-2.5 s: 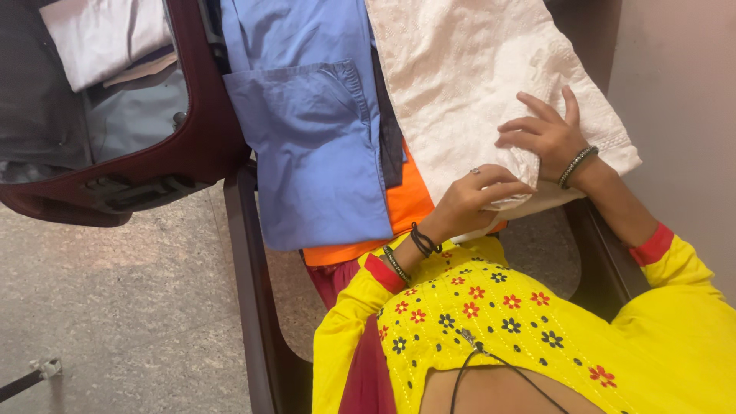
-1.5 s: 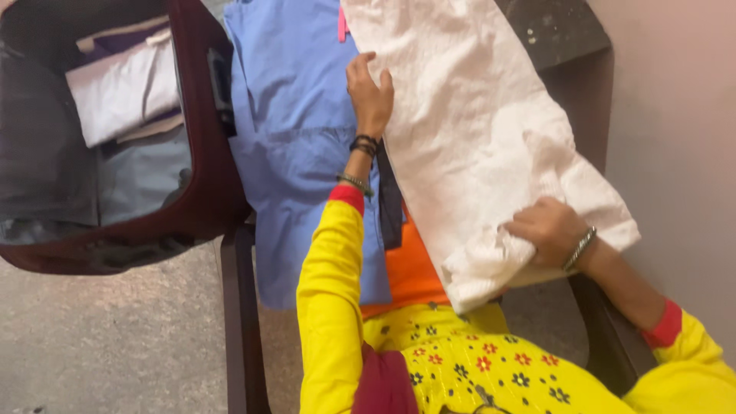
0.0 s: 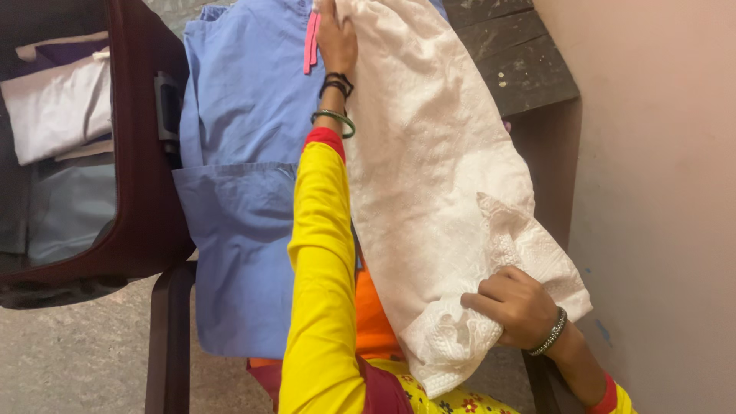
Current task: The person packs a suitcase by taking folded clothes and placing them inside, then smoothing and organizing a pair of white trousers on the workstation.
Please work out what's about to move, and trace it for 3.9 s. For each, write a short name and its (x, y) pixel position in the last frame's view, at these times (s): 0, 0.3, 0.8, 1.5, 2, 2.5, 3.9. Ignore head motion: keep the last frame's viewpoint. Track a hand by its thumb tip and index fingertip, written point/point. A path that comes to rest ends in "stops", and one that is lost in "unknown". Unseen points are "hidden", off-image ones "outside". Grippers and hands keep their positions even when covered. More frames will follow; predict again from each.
white lace-hemmed trousers: (437, 167) (431, 162) (455, 156) (452, 158) (458, 167) (463, 187) (326, 148)
left hand: (346, 17)/outside (331, 21)/(323, 10) (339, 37)/(328, 29) (368, 80)/(347, 49) (410, 182)/(408, 171) (421, 244)/(424, 233) outside/(43, 398)
right hand: (470, 322)/(467, 302) (473, 298)/(468, 287) (551, 387)/(535, 328) (476, 311)/(451, 270) (452, 285)/(450, 251) (467, 295)/(458, 274) (663, 230)/(667, 218)

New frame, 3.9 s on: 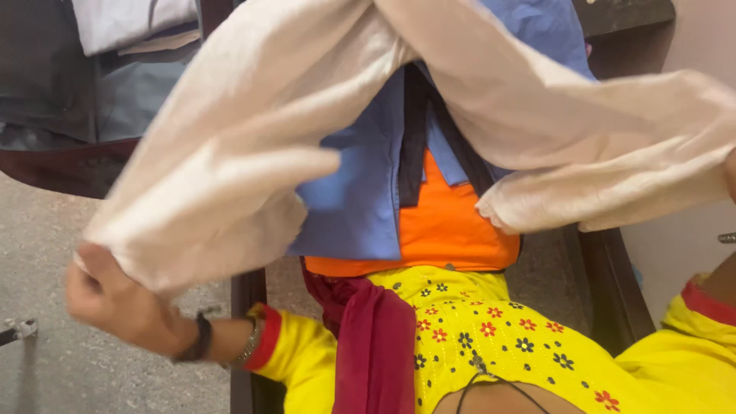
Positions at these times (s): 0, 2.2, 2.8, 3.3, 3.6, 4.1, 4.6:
white lace-hemmed trousers: (397, 29) (400, 35) (398, 49) (406, 11) (414, 13) (414, 16) (433, 13)
left hand: (81, 242)/(115, 250) outside (363, 22)/outside (377, 112)/(351, 83) (458, 213)/(448, 184) (517, 228)/(507, 206) (535, 270)/(525, 245)

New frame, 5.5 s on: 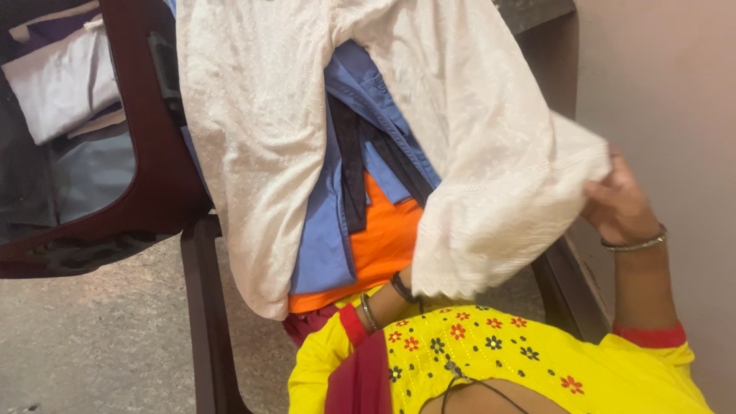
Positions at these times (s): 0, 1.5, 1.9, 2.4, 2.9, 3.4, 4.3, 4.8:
left hand: (472, 220)/(499, 216) (496, 285)/(506, 274) (494, 283)/(502, 277) (410, 168)/(434, 161) (451, 202)/(423, 183) (452, 198)/(439, 210) (458, 226)/(443, 204) (505, 189)/(481, 140)
right hand: (584, 183)/(593, 141) (693, 181)/(698, 157) (658, 218)/(647, 199) (621, 103)/(592, 97) (548, 140)/(540, 138) (566, 146)/(560, 150) (598, 145)/(609, 133) (493, 147)/(491, 117)

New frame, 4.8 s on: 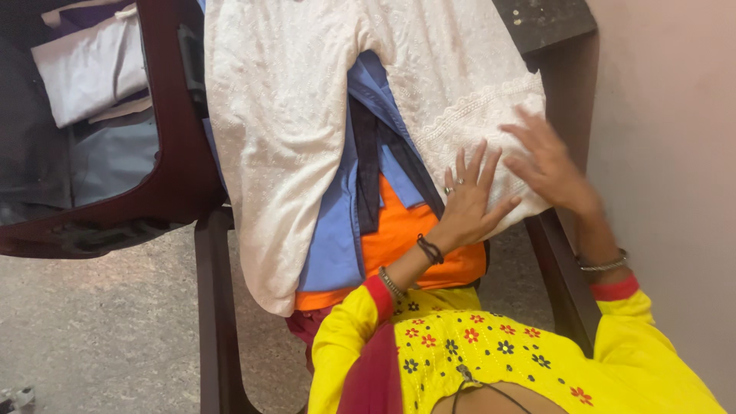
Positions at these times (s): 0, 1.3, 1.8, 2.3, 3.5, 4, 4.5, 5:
white lace-hemmed trousers: (359, 37) (309, 70) (320, 67) (306, 77) (262, 97) (263, 89) (285, 84) (295, 127)
left hand: (515, 204)/(495, 154) (289, 206)/(278, 195) (286, 206)/(251, 182) (279, 216)/(258, 199) (160, 245)/(201, 217) (140, 257)/(194, 226) (131, 282)/(113, 224) (191, 295)/(189, 263)
right hand: (507, 162)/(506, 132) (413, 259)/(403, 230) (335, 227)/(345, 204) (321, 240)/(320, 223) (315, 244)/(291, 238) (292, 241)/(282, 225) (341, 232)/(327, 220) (448, 282)/(437, 243)

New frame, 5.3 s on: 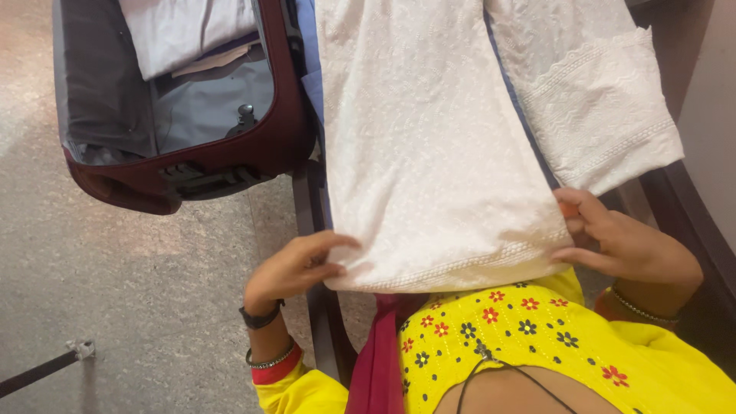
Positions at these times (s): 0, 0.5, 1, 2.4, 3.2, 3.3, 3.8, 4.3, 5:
white lace-hemmed trousers: (443, 69) (446, 67) (451, 75) (452, 80) (450, 64) (448, 64) (449, 62) (453, 58) (452, 52)
left hand: (346, 273)/(357, 239) (351, 255)/(355, 247) (349, 160)/(337, 139) (370, 182)/(358, 144) (354, 170)/(340, 144) (356, 165)/(333, 133) (363, 167)/(344, 146) (343, 148)/(337, 144) (349, 167)/(344, 138)
right hand: (556, 256)/(547, 200) (565, 246)/(540, 233) (504, 132)/(490, 131) (498, 151)/(507, 130) (488, 163)/(493, 141) (487, 163)/(494, 139) (481, 172)/(485, 147) (474, 171)/(479, 150) (479, 185)/(473, 162)

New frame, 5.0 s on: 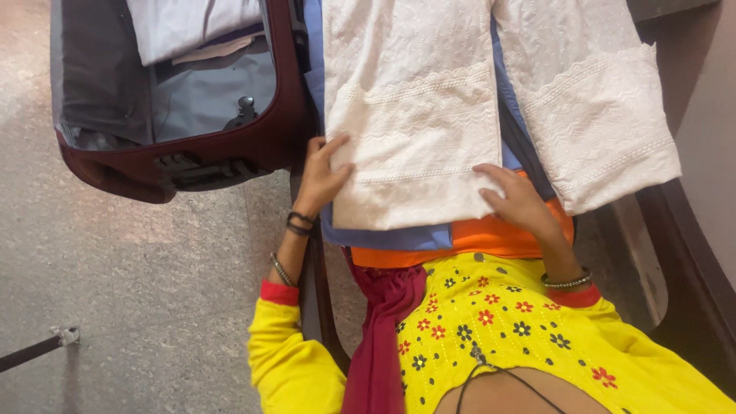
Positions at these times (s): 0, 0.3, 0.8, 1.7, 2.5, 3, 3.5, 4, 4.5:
white lace-hemmed trousers: (460, 58) (454, 55) (457, 50) (454, 35) stops
left hand: (350, 169)/(346, 139) (340, 185)/(336, 155) (363, 185)/(347, 162) (440, 152)/(416, 116) (440, 154)/(413, 116) (438, 156)/(404, 120) (439, 154)/(404, 121) (422, 98)/(397, 118) outside
right hand: (481, 193)/(475, 169) (471, 214)/(464, 186) (524, 182)/(523, 154) (537, 97)/(565, 73) (554, 129)/(566, 97) (558, 121)/(577, 85) (559, 121)/(577, 87) (562, 134)/(577, 98) (564, 145)/(574, 111)

